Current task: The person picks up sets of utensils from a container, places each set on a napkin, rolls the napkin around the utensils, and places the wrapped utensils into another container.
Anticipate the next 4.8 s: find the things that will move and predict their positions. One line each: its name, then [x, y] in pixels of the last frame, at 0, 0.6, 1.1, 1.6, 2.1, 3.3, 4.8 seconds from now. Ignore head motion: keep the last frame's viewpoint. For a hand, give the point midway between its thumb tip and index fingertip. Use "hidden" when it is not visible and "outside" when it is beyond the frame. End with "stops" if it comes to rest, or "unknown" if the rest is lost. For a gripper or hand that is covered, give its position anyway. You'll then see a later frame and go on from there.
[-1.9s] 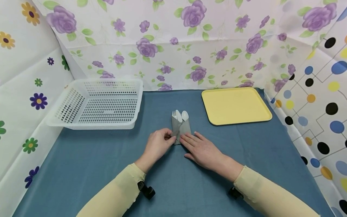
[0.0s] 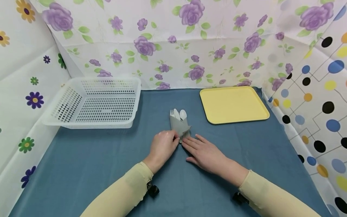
left hand: [177, 138] [179, 139] [180, 143] [182, 144] [178, 142] [177, 134] [177, 146]
right hand: [182, 151] [184, 154] [190, 152] [188, 144] [186, 144] unknown

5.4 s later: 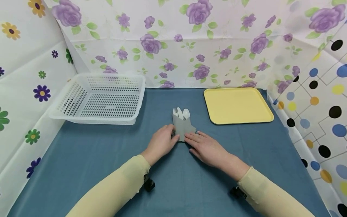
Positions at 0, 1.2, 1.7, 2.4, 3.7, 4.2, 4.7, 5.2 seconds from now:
white plastic utensils in gray napkin: [182, 124] [182, 124] [182, 124] [182, 123] [185, 122] [183, 120] [183, 118] [183, 116]
left hand: [175, 134] [175, 132] [175, 132] [175, 133] [179, 128] [179, 127] [182, 125] [183, 124]
right hand: [185, 144] [184, 142] [183, 142] [184, 142] [185, 141] [186, 140] [185, 137] [187, 129]

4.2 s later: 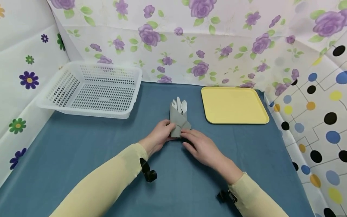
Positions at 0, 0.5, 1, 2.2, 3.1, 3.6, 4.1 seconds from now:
white plastic utensils in gray napkin: [178, 118] [178, 116] [178, 114] [177, 115] [176, 116] [174, 116] [171, 115]
right hand: [179, 139] [179, 136] [182, 128] [185, 127] [185, 128] [185, 126] [188, 120]

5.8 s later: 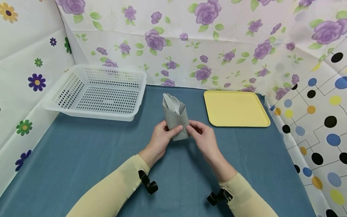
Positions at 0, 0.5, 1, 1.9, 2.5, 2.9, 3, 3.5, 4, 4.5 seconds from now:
white plastic utensils in gray napkin: [176, 117] [175, 118] [175, 118] [171, 113] [163, 107] [152, 102] [149, 101] [135, 96] [122, 90] [116, 88]
left hand: [179, 123] [179, 122] [178, 121] [173, 117] [164, 113] [154, 108] [151, 107] [138, 101] [125, 95] [119, 92]
right hand: [184, 124] [184, 124] [183, 125] [182, 124] [177, 124] [169, 123] [167, 123] [156, 122] [143, 124] [138, 123]

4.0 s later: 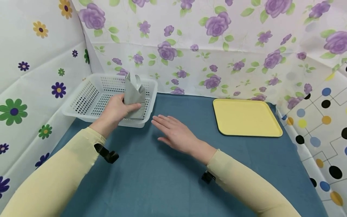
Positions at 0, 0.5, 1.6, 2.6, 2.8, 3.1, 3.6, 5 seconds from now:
white plastic utensils in gray napkin: [134, 97] [129, 95] [134, 101] [138, 105] [138, 105] stops
left hand: [137, 102] [131, 99] [135, 105] [136, 110] [137, 111] [138, 112] [138, 112] [135, 113]

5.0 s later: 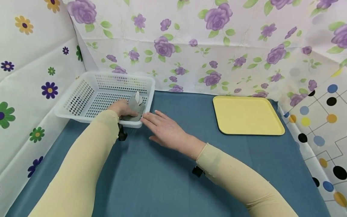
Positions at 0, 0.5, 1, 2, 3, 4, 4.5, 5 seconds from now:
left hand: [132, 112] [131, 112] [130, 112] [128, 111] [130, 103] [130, 108] [129, 114] unknown
right hand: [144, 129] [146, 127] [146, 126] [146, 126] [146, 128] [157, 129] unknown

